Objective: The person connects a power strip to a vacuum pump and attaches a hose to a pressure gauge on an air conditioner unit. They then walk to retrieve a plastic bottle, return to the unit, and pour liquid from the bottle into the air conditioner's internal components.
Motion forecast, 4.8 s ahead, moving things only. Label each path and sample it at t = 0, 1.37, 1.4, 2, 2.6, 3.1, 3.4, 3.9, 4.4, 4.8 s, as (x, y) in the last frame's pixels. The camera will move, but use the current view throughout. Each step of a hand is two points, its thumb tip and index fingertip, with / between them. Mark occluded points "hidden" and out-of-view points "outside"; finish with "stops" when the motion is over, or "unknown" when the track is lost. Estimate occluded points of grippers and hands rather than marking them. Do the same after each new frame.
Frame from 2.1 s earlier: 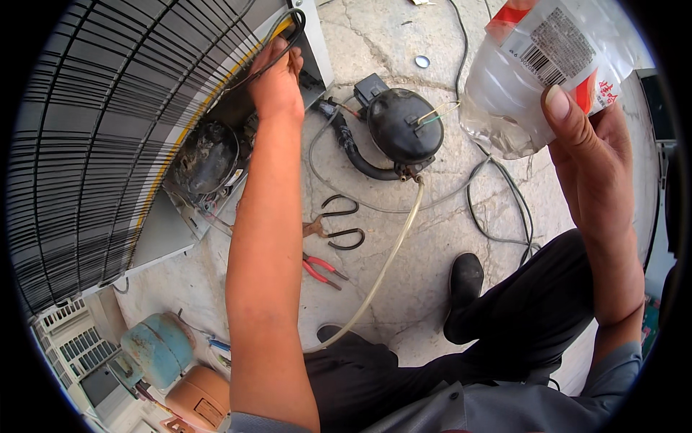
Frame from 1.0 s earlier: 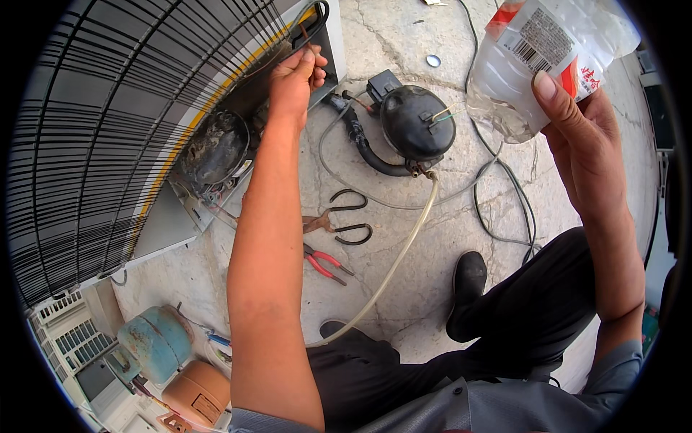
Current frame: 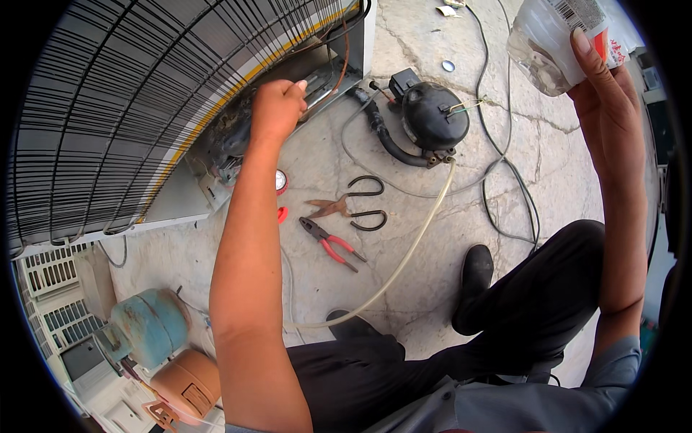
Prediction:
clear plastic bottle with red and white label: (564, 32) (548, 30) (548, 29) (516, 41) (387, 105) (350, 158) (350, 155) (349, 153) (379, 114) (500, 72)
left hand: (307, 89)/(306, 97) (327, 128)/(329, 130) (319, 125)/(322, 127) (304, 113)/(306, 114) (302, 114)/(309, 115) (296, 118)/(312, 114) (295, 116)/(311, 113) (309, 112)/(317, 114) (296, 114)/(309, 112) (291, 115)/(305, 110)
right hand: (579, 49)/(554, 31) (546, 42)/(525, 39) (545, 43)/(524, 40) (505, 65)/(498, 63) (386, 136)/(390, 123) (348, 174)/(360, 169) (351, 170)/(365, 165) (350, 170)/(367, 164) (380, 144)/(388, 131) (484, 112)/(472, 90)

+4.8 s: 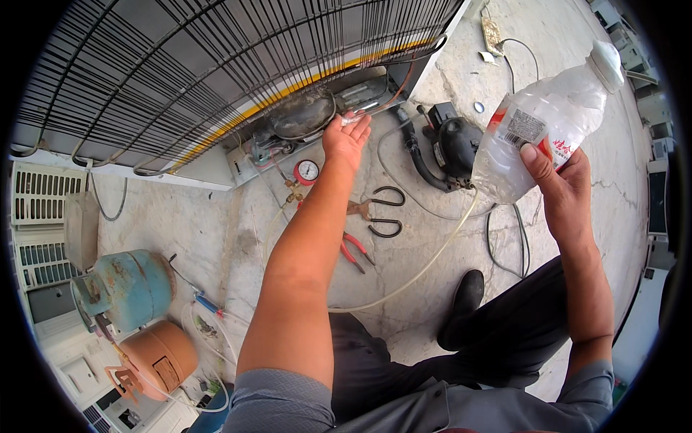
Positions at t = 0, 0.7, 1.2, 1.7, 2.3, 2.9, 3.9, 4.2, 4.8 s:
clear plastic bottle with red and white label: (541, 128) (568, 129) (565, 127) (575, 109) (577, 105) (574, 107) (581, 113) (580, 113) (571, 109)
right hand: (526, 151)/(518, 135) (562, 146)/(550, 127) (558, 143)/(547, 124) (572, 121)/(559, 110) (576, 116)/(562, 106) (572, 117)/(558, 107) (578, 120)/(566, 113) (578, 123)/(566, 112) (567, 118)/(557, 110)

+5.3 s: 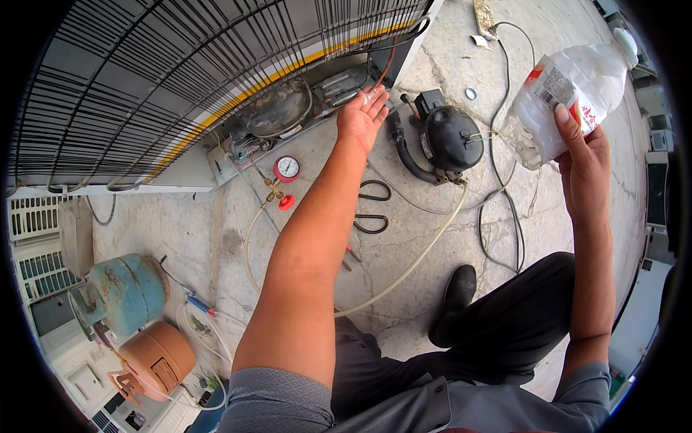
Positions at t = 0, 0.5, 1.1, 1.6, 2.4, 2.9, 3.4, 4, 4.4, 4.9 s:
clear plastic bottle with red and white label: (568, 99) (567, 98) (566, 98) (569, 99) (589, 126) (594, 123) (582, 115) (562, 103) stops
left hand: (359, 92)/(369, 88) (349, 90)/(369, 88) (350, 90)/(370, 87) (350, 91)/(370, 87) (401, 118)/(402, 128) (394, 90)/(398, 96) (397, 70)/(373, 46) (409, 48)/(402, 36) (365, 56)/(360, 47) (380, 48)/(385, 48)
right hand: (564, 107)/(550, 99) (565, 110)/(552, 99) (562, 110)/(550, 99) (566, 108)/(552, 98) (593, 135)/(578, 116) (592, 133)/(577, 126) (577, 122)/(564, 121) (556, 110)/(547, 110) stops

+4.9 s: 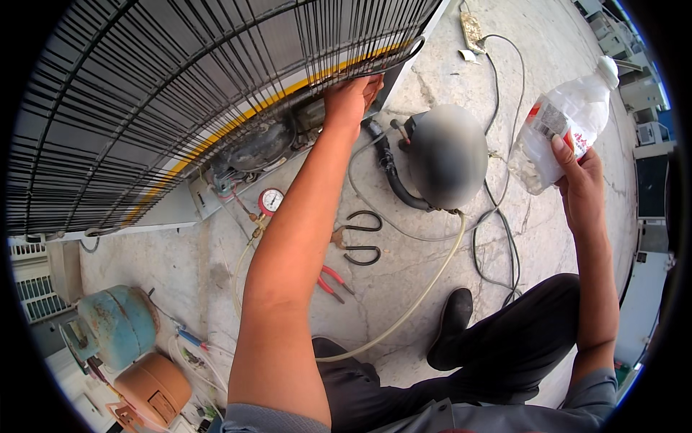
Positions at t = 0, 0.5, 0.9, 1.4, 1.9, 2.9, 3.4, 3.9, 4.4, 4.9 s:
clear plastic bottle with red and white label: (562, 127) (564, 128) (566, 127) (553, 120) (551, 102) (542, 108) (546, 120) (535, 117) (523, 107) (413, 145)
left hand: (367, 70)/(372, 70) (393, 60)/(386, 58) (395, 58)/(394, 51) (396, 53)/(389, 48) (380, 52)/(376, 58) (367, 57)/(354, 46) (366, 52)/(355, 40) (371, 50)/(363, 45) (377, 55)/(379, 52) (378, 58)/(380, 55)
right hand: (559, 136)/(547, 134) (561, 139)/(550, 137) (562, 136)/(551, 131) (549, 131)/(541, 132) (546, 106)/(538, 113) (543, 110)/(535, 109) (549, 112)/(542, 111) (537, 110)/(530, 110) (521, 114)/(514, 121) (410, 155)/(409, 165)

